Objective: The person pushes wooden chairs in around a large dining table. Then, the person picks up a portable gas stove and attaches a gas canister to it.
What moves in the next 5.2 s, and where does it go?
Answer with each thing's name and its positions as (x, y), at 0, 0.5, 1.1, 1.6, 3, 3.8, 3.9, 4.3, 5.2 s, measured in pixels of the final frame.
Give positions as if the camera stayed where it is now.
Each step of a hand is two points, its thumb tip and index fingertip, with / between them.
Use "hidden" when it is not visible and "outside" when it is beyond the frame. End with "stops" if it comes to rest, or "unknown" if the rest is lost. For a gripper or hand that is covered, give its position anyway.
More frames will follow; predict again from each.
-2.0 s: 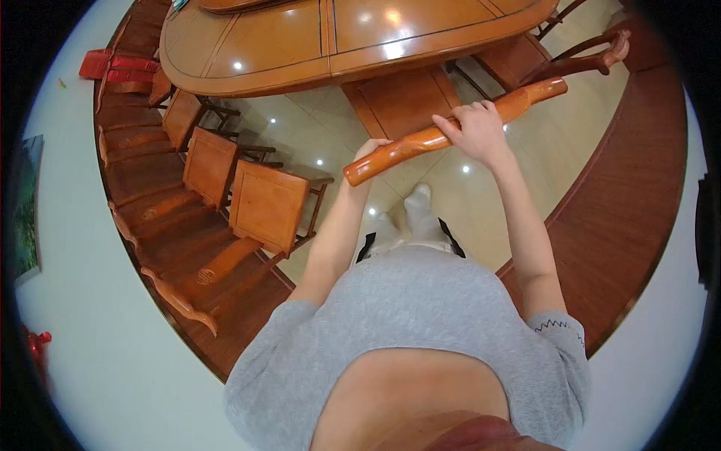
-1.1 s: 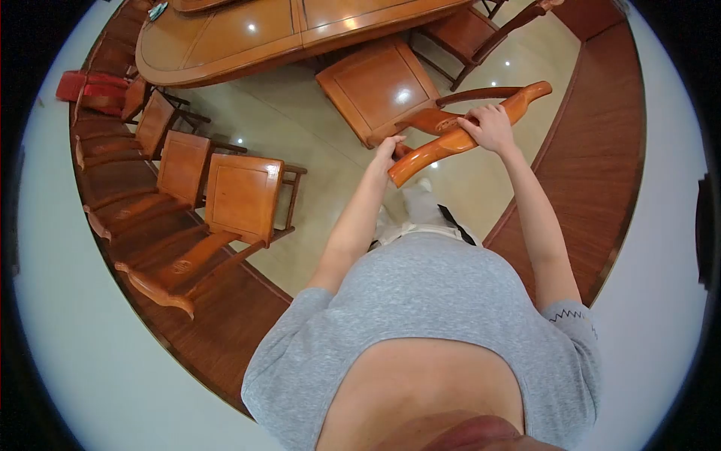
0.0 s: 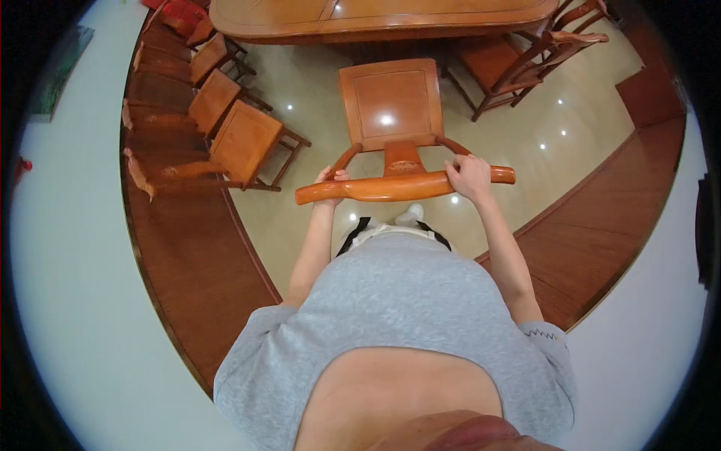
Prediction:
wooden dining chair: (393, 118) (360, 186) (343, 190) (369, 160) (402, 150) (417, 142) (428, 138) (375, 166) (375, 166)
left hand: (328, 165)/(346, 167) (303, 214)/(321, 213) (288, 199)/(289, 204) (292, 189)/(296, 192) (288, 196)/(297, 194) (330, 185)/(339, 185) (376, 196)/(384, 196) (491, 143)/(495, 148) (534, 20)/(532, 34)
right hand: (448, 165)/(458, 171) (417, 240)/(429, 247) (401, 205)/(416, 214) (405, 177)/(423, 183) (454, 164)/(481, 178) (455, 169)/(468, 174) (472, 169)/(478, 174) (573, 144)/(570, 150) (600, 45)/(600, 48)

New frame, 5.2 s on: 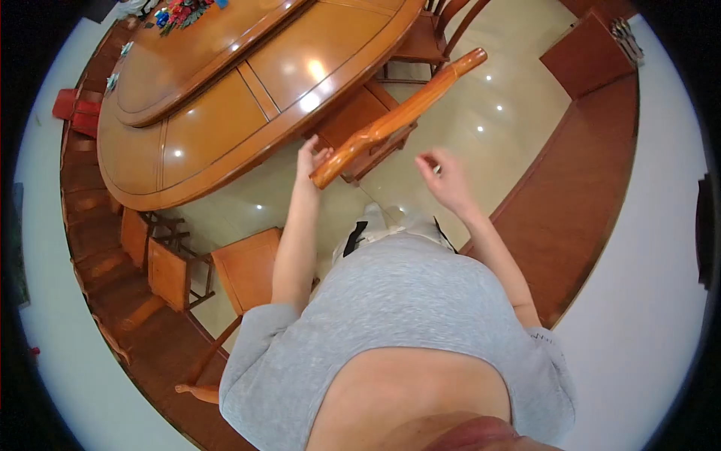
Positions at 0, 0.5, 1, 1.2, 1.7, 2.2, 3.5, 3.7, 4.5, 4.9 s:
wooden dining chair: (366, 126) (360, 132) (359, 126) (359, 130) (381, 146) (385, 159) (395, 168) (403, 172) (394, 167) (391, 165)
left hand: (314, 137)/(328, 150) (336, 153)/(344, 151) (329, 158)/(333, 156) (337, 171)/(341, 168) (392, 206)/(401, 205) (430, 254)/(432, 256) (457, 263)/(462, 263) (451, 264)/(456, 263) (418, 236)/(424, 239) (408, 234)/(416, 233)
right hand: (416, 163)/(422, 162) (416, 82)/(426, 82) (427, 85)/(438, 91) (442, 103)/(454, 109) (479, 170)/(485, 167) (499, 224)/(503, 216) (535, 194)/(536, 181) (535, 194)/(536, 181) (516, 150)/(522, 146) (511, 144)/(516, 140)

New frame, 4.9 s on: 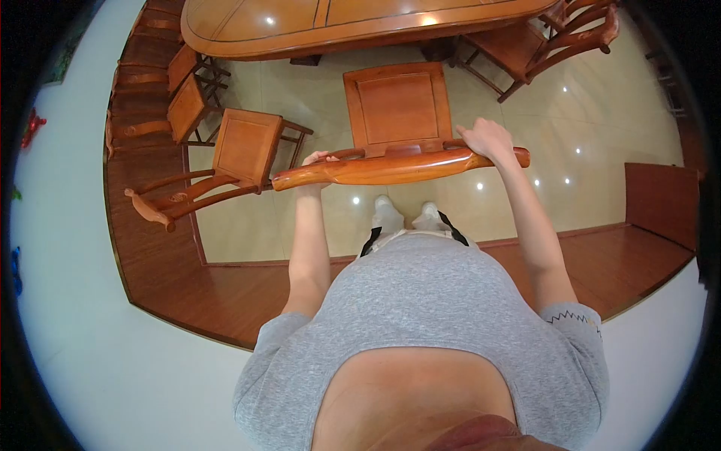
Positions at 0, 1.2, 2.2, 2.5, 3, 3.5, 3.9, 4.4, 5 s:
wooden dining chair: (399, 120) (436, 101) (449, 64) (401, 125) stops
wooden dining chair: (513, 52) (513, 52) (513, 52) (513, 52) (513, 52) (513, 52) (584, 11) (604, 30) (629, 81)
left hand: (322, 151)/(328, 154) (336, 134)/(339, 133) (359, 140)/(370, 143) (469, 162)/(470, 166) (500, 59)/(501, 64) (567, 25)/(571, 36) (583, 33)/(592, 43) (603, 45)/(607, 48) (643, 115)/(641, 116)
right hand: (460, 128)/(477, 135) (480, 103)/(479, 107) (517, 96)/(511, 103) (563, 73)/(555, 69) (586, 13)/(586, 13) outside/(590, 2) (600, 6)/(601, 6) (615, 25)/(613, 23) (645, 102)/(642, 98)

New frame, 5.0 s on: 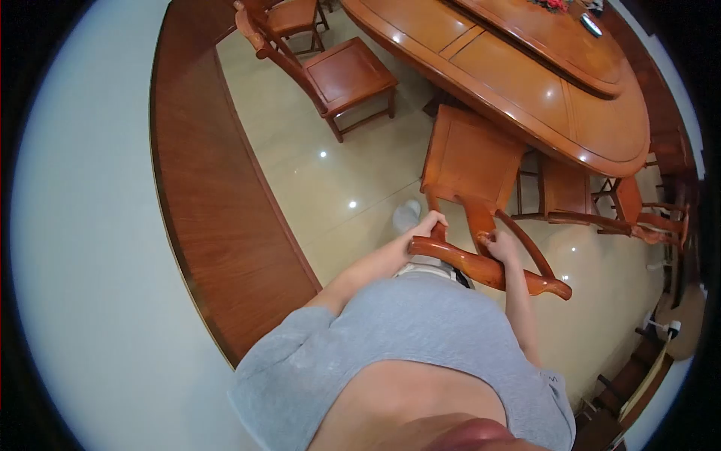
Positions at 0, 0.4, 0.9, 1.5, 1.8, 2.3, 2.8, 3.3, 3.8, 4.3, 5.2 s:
wooden dining chair: (474, 175) (464, 171) (470, 187) (464, 199) (461, 198) (460, 183) (461, 177) (464, 172) (463, 171) (460, 167) (461, 176)
left hand: (444, 219)/(444, 223) (442, 239)/(441, 245) (447, 267)/(449, 268) (438, 259)/(446, 256) (434, 246)/(443, 245) (446, 214)/(455, 218) (435, 197)/(444, 198) (447, 196)/(451, 195) (439, 191)/(438, 190) (438, 183)/(442, 184) (445, 189)/(450, 197)
right hand: (484, 236)/(491, 236) (507, 265)/(514, 263) (525, 303)/(525, 307) (532, 299)/(532, 303) (534, 288)/(533, 294) (546, 250)/(552, 269) (550, 237)/(551, 250) (560, 240)/(560, 251) (555, 231)/(554, 242) (555, 227)/(557, 242) (545, 228)/(547, 239)

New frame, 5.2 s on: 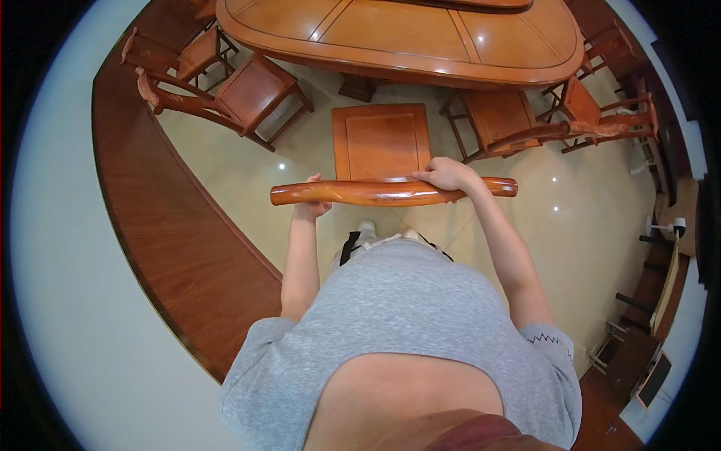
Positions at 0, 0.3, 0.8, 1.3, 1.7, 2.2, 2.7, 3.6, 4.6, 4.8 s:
wooden dining chair: (382, 153) (375, 151) (371, 144) (448, 139) (383, 157) stops
wooden dining chair: (502, 123) (502, 123) (502, 123) (502, 123) (502, 123) (502, 123) (529, 115) (550, 153) (571, 185) (569, 174)
left hand: (315, 174)/(321, 180) (300, 180)/(306, 182) (215, 87)/(218, 84) unknown
right hand: (415, 175)/(432, 186) (412, 174)/(428, 180) (416, 168)/(430, 172) (443, 164)/(452, 166) (518, 189)/(524, 175) (562, 159)/(562, 152) (606, 111)/(606, 113) (628, 207)/(625, 207) (640, 227)/(641, 230) (641, 205)/(641, 208)

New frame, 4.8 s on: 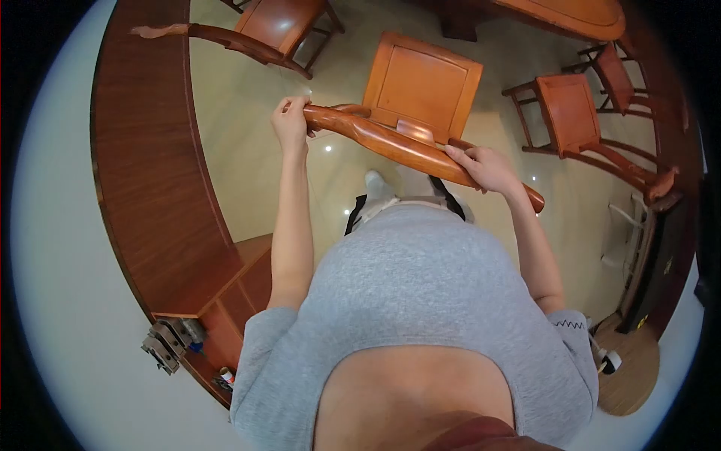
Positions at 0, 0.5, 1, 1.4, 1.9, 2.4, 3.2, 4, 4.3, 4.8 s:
wooden dining chair: (420, 99) (417, 103) (406, 125) (406, 125) hidden hidden hidden hidden hidden hidden
left hand: (305, 98)/(306, 103) (304, 92)/(304, 102) (365, 267)/(369, 270) (339, 363)/(342, 360) (321, 374)/(324, 371) (282, 404)/(283, 401) (247, 409)/(251, 410) (239, 409)/(244, 409) (245, 409)/(250, 406) (239, 403)/(242, 396)
right hand: (447, 152)/(471, 181) (447, 157)/(457, 156) (352, 262)/(353, 238) (334, 350)/(329, 339) (305, 364)/(301, 355) (247, 392)/(246, 387) (229, 402)/(226, 397) (223, 390)/(225, 383) (227, 394)/(229, 388) (226, 396)/(227, 389)

